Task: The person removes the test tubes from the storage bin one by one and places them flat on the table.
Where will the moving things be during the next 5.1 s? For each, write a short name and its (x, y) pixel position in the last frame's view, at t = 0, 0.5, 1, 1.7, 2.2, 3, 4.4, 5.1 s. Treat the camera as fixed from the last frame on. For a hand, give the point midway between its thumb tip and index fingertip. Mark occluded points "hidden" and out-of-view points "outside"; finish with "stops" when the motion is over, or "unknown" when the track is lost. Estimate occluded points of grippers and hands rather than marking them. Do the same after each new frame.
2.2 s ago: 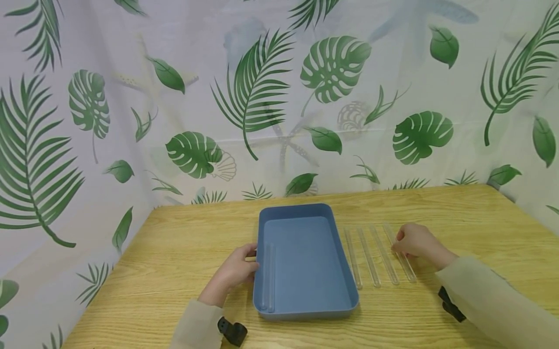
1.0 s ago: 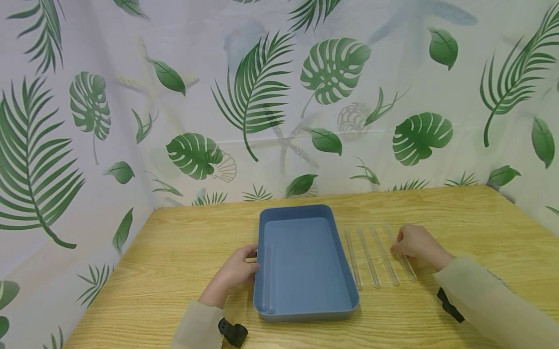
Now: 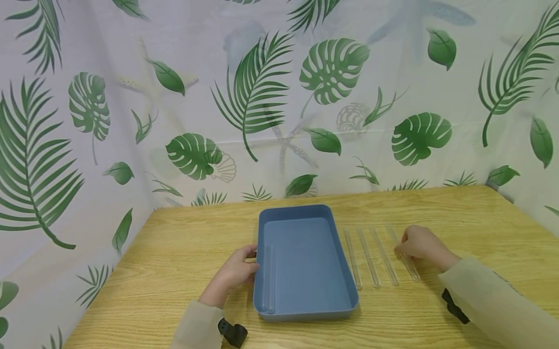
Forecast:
right hand: (399, 244) (399, 244) (401, 237) (377, 236) (356, 242) (334, 260) (308, 269) (291, 275)

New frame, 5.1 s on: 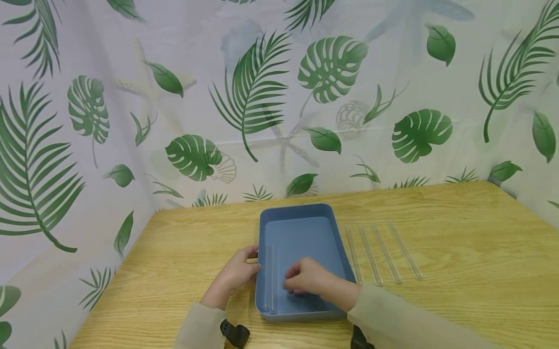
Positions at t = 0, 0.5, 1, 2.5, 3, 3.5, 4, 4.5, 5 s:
clear test tube: (274, 279) (274, 279) (274, 279) (272, 278) (275, 264) (284, 259) (306, 253) (334, 247) (359, 244)
right hand: (292, 274) (287, 273) (283, 274) (280, 271) (283, 257) (291, 252) (313, 246) (339, 242) (360, 236)

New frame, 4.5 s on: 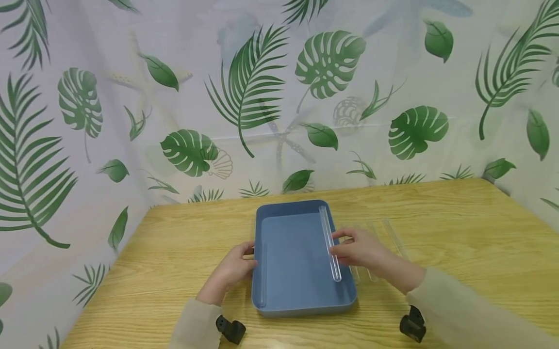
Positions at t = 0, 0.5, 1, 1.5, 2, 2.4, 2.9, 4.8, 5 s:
clear test tube: (330, 243) (355, 241) (384, 240) (414, 242) (418, 243) (416, 245) (417, 244) hidden hidden
right hand: (334, 238) (356, 233) (384, 231) (410, 235) stops

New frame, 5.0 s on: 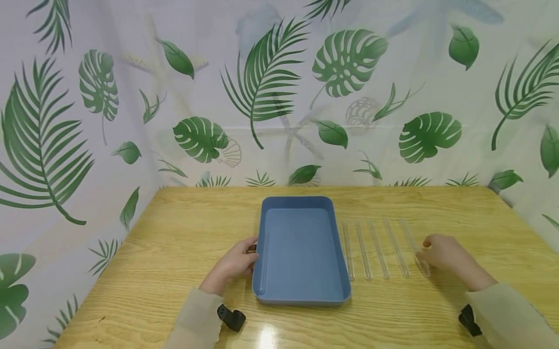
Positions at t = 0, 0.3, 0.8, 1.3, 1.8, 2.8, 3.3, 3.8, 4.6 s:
clear test tube: (264, 264) (264, 264) (264, 264) (264, 264) (264, 264) (264, 264) (264, 264) (264, 264) (267, 251)

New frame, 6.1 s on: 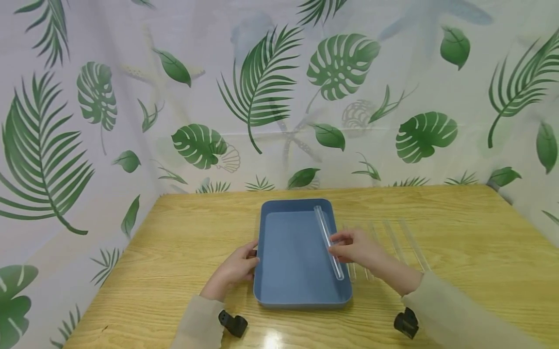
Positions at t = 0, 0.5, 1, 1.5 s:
clear test tube: (329, 243) (377, 239) (414, 239) hidden
right hand: (333, 239) (377, 233) (411, 234) unknown

